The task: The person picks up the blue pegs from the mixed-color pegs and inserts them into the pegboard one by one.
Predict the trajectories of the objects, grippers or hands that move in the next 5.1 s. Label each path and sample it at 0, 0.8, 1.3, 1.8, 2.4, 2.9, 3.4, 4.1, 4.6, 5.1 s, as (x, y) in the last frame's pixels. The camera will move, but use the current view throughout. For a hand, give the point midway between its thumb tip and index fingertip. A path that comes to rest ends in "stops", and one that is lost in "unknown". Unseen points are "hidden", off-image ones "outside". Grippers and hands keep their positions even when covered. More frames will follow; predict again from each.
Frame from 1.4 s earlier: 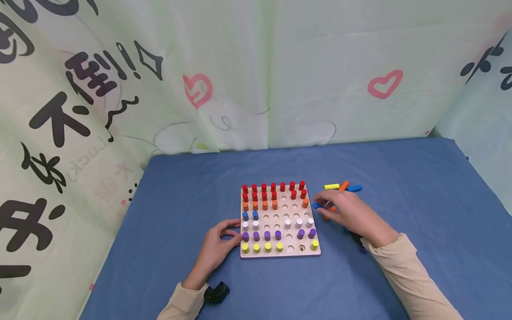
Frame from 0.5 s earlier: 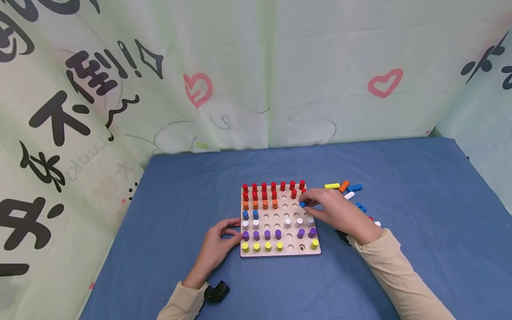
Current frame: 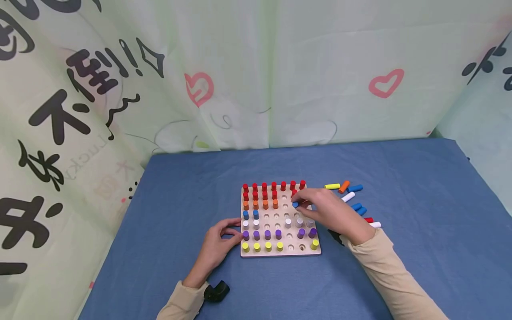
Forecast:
blue peg: (295, 204) (283, 206) (278, 207) (273, 208) (267, 209) stops
right hand: (301, 207) (289, 207) (283, 209) (278, 210) (273, 211) (271, 211) (270, 212) (270, 212) (274, 211) (281, 211)

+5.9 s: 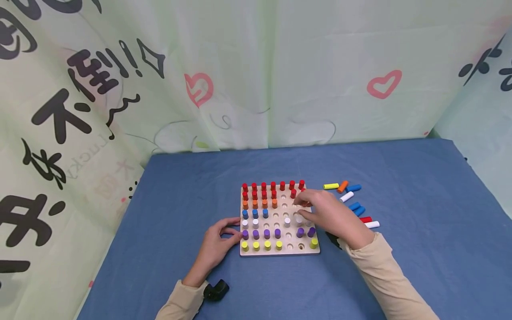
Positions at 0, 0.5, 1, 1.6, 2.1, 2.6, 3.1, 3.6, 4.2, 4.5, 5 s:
right hand: (302, 210) (313, 211) (322, 214) (330, 217) (339, 219) (344, 225) (347, 226) (346, 227) (342, 225) (343, 224) (342, 220)

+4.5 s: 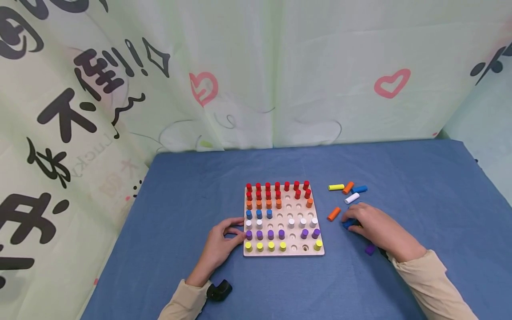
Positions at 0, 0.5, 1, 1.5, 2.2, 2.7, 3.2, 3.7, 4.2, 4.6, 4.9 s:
blue peg: (350, 223) (348, 220) (341, 212) (334, 207) (324, 203) (316, 201) (310, 200) (304, 200) (299, 202) (293, 203) (290, 205)
right hand: (349, 226) (347, 222) (342, 215) (335, 210) (324, 205) (318, 204) (311, 203) (308, 204) (302, 204) (297, 206) (294, 206)

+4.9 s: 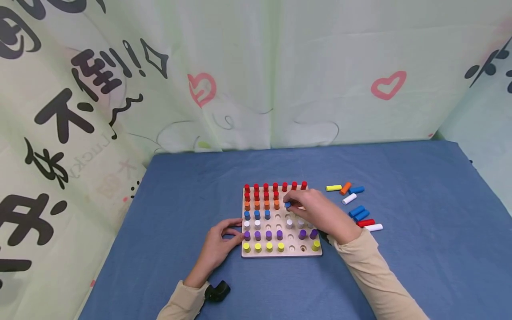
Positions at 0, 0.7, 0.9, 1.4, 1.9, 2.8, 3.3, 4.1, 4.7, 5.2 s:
blue peg: (288, 205) (282, 207) (281, 209) (278, 212) stops
right hand: (292, 207) (287, 211) (285, 211) (282, 214) (282, 215) (282, 214) (283, 214) (298, 213) (313, 213) (322, 213)

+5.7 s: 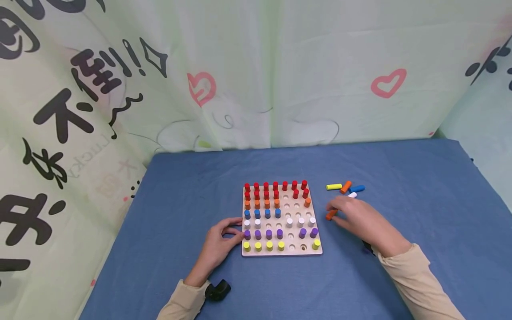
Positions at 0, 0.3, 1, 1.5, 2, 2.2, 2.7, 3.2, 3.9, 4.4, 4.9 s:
blue peg: (357, 209) (357, 209) (357, 209) (355, 212) (354, 211) (354, 211) (355, 210) (355, 208) (353, 204) (347, 203) (342, 202)
right hand: (334, 215) (341, 216) (349, 215) (351, 214) (351, 214) (352, 214) (352, 213) (352, 211) (348, 207) (342, 206) (338, 206)

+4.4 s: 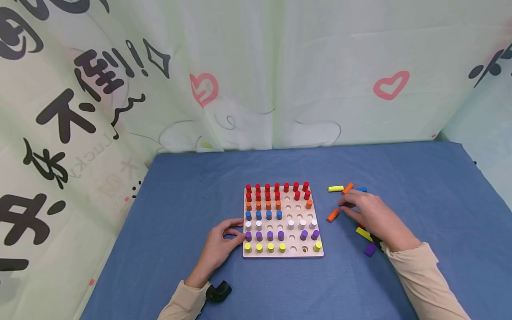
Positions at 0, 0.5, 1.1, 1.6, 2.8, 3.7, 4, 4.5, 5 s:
blue peg: (349, 205) (344, 204) (336, 204) (327, 203) (311, 203) (299, 208) (297, 210) (294, 212) (291, 213)
right hand: (344, 208) (340, 208) (331, 207) (323, 206) (310, 207) (303, 207) (301, 209) (297, 212) (295, 214)

